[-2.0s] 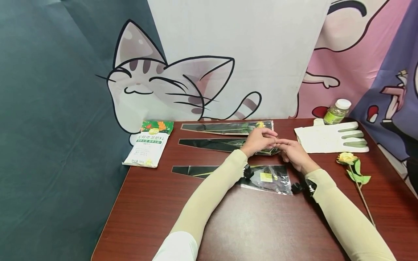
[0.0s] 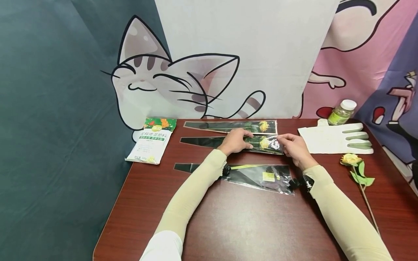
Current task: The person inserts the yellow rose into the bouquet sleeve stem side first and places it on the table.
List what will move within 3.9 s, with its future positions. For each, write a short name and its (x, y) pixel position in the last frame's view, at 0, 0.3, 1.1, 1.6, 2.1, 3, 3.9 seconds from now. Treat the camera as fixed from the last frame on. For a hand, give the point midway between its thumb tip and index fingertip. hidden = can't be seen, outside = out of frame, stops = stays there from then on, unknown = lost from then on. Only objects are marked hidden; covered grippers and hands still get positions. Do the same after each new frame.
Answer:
black and clear bouquet sleeve with a yellow rose: (221, 143) (221, 143) (233, 143) stops
black and clear bouquet sleeve: (238, 175) (238, 175) (238, 175) (238, 175) (244, 183) stops
left hand: (254, 142) (254, 141) (258, 161) (262, 175) stops
right hand: (277, 138) (281, 138) (286, 153) (282, 168) (281, 171) (285, 175) (289, 179)

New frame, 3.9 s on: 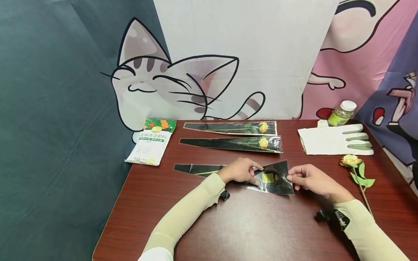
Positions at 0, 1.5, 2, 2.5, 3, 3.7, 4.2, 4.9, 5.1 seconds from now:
black and clear bouquet sleeve: (244, 183) (231, 173) (231, 172) (232, 170) (231, 171) (232, 169) stops
left hand: (262, 178) (282, 179) (284, 174) (281, 175) stops

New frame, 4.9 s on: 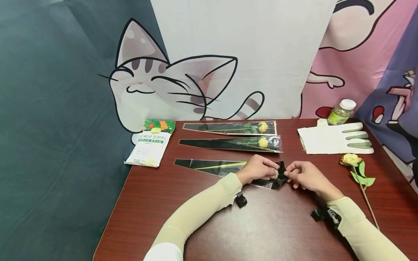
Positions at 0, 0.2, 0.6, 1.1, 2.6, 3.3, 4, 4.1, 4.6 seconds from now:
yellow rose with leafy stem: (360, 182) (360, 182) (360, 182) (360, 182) (364, 188) (345, 177) (328, 159) (328, 158) (321, 148)
right hand: (286, 174) (288, 174) (304, 171) (340, 175) (369, 198) (343, 191) (321, 172) (320, 168) (310, 157)

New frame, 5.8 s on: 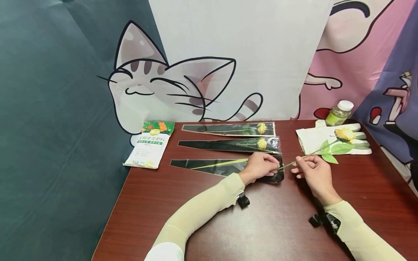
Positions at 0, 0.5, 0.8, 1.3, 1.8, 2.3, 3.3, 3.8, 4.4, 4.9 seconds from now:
yellow rose with leafy stem: (312, 154) (305, 156) (303, 156) (301, 155) (300, 153) (300, 154) (287, 161) (285, 160) (285, 161) (281, 161)
left hand: (281, 166) (283, 164) (284, 163) (282, 161) (281, 161) (281, 161) (285, 160) stops
right hand: (299, 159) (293, 161) (289, 161) (294, 156) (303, 152) (305, 152) (291, 161) (292, 158) (301, 155) (294, 156)

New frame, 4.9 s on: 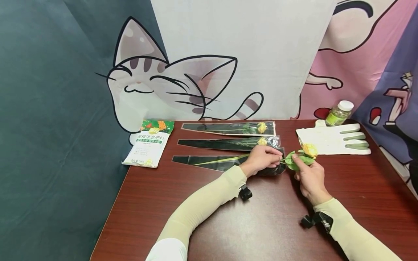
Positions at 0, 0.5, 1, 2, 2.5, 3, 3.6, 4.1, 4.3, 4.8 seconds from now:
yellow rose with leafy stem: (282, 161) (285, 160) (285, 160) (287, 160) (288, 159) (287, 160) (285, 163) (282, 164) (282, 164) (278, 170)
right hand: (294, 156) (289, 156) (300, 154) (299, 156) (293, 159) (289, 162) (289, 164) (283, 163) (283, 162) (281, 166)

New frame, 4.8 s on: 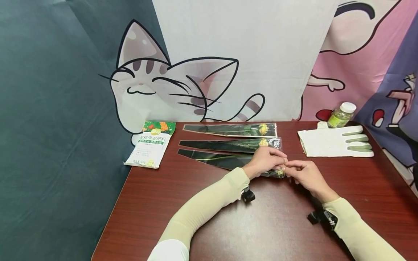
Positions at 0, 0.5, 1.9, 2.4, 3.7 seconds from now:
yellow rose with leafy stem: (280, 172) (278, 169) (272, 171) (270, 169) hidden

